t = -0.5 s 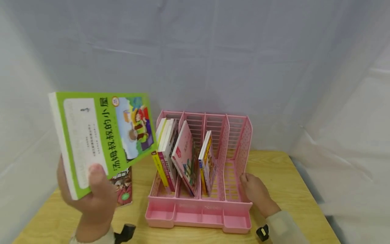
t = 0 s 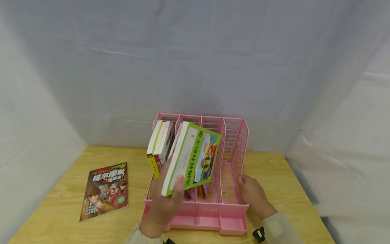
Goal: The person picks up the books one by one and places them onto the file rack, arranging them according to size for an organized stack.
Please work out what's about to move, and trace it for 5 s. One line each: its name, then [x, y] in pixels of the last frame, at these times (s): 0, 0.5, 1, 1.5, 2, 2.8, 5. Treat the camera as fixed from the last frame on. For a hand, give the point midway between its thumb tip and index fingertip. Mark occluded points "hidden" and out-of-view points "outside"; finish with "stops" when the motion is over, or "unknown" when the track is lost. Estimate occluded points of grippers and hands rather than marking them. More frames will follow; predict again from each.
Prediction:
green illustrated book: [194, 157] [206, 162] [212, 167] [205, 165] stops
left hand: [175, 164] [198, 160] [205, 169] [198, 161] [201, 194] [201, 192] [95, 194]

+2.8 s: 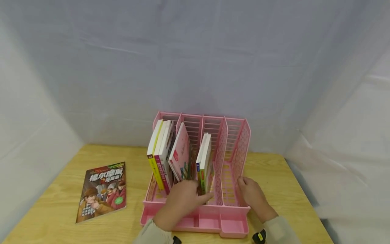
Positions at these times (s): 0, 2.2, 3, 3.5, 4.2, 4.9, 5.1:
dark brown comic book: [103, 191] [104, 191] [107, 202] [104, 183] [130, 165] [130, 168] [116, 171]
left hand: [202, 194] [92, 195] [88, 201] [89, 183] [119, 175] [122, 181] [117, 178]

